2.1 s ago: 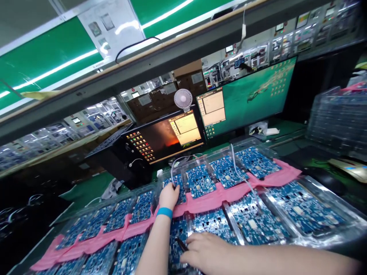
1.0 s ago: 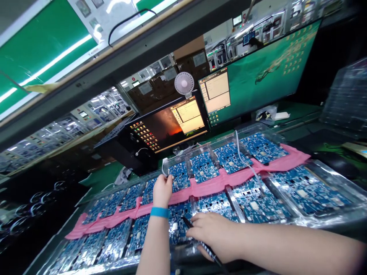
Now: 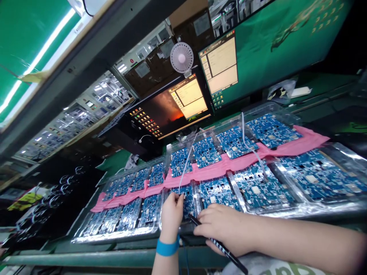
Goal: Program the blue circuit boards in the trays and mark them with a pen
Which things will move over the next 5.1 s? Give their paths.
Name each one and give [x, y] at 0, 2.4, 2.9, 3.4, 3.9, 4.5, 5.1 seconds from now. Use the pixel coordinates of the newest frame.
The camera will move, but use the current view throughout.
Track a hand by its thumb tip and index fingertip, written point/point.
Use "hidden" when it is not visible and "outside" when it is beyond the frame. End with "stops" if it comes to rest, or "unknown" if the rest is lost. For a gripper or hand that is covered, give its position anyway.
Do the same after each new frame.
black marker pen: [218, 244] hidden [259, 217] [269, 241] [287, 200] [298, 221] [197, 213]

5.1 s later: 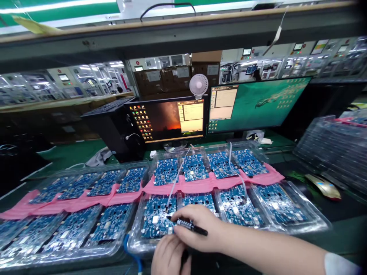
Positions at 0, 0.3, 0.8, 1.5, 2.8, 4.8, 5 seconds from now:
black marker pen: [188, 225] [177, 227] [171, 226] [210, 214] [249, 240] hidden hidden
white programming cable: [232, 168] [232, 168] [232, 168] [232, 168] [229, 162] [266, 148] [261, 148]
left hand: [183, 255]/[186, 244] [185, 264]/[188, 250] [187, 268]/[191, 254] [176, 249]/[176, 235] [240, 243]/[227, 231] [234, 221]/[225, 227] [234, 221]/[226, 228]
right hand: [179, 231]/[171, 224] [170, 230]/[166, 227] [164, 229]/[160, 229] [202, 202]/[203, 216] [248, 201]/[246, 196] [291, 167]/[290, 164] [274, 171]/[275, 164]

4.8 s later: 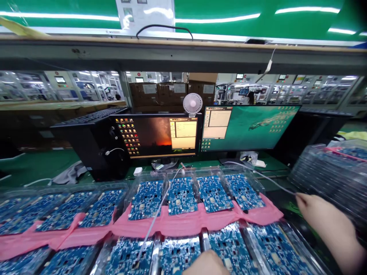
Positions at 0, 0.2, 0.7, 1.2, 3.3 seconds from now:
black marker pen: hidden hidden hidden [258, 267] outside
left hand: outside outside outside outside/[225, 270] [112, 207]/[104, 201]
right hand: [292, 203]/[291, 198] [274, 206]/[274, 196] [263, 211]/[261, 196] [256, 257]/[241, 221] outside/[366, 255]

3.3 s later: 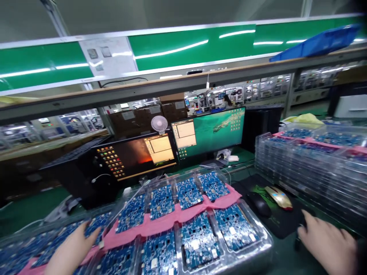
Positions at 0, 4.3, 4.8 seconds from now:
clear tray of blue circuit boards: [178, 217] [338, 117] [337, 120]
left hand: [99, 226]/[92, 223] [255, 111]/[246, 115] [247, 117]/[236, 120]
right hand: [301, 225]/[300, 214] outside outside

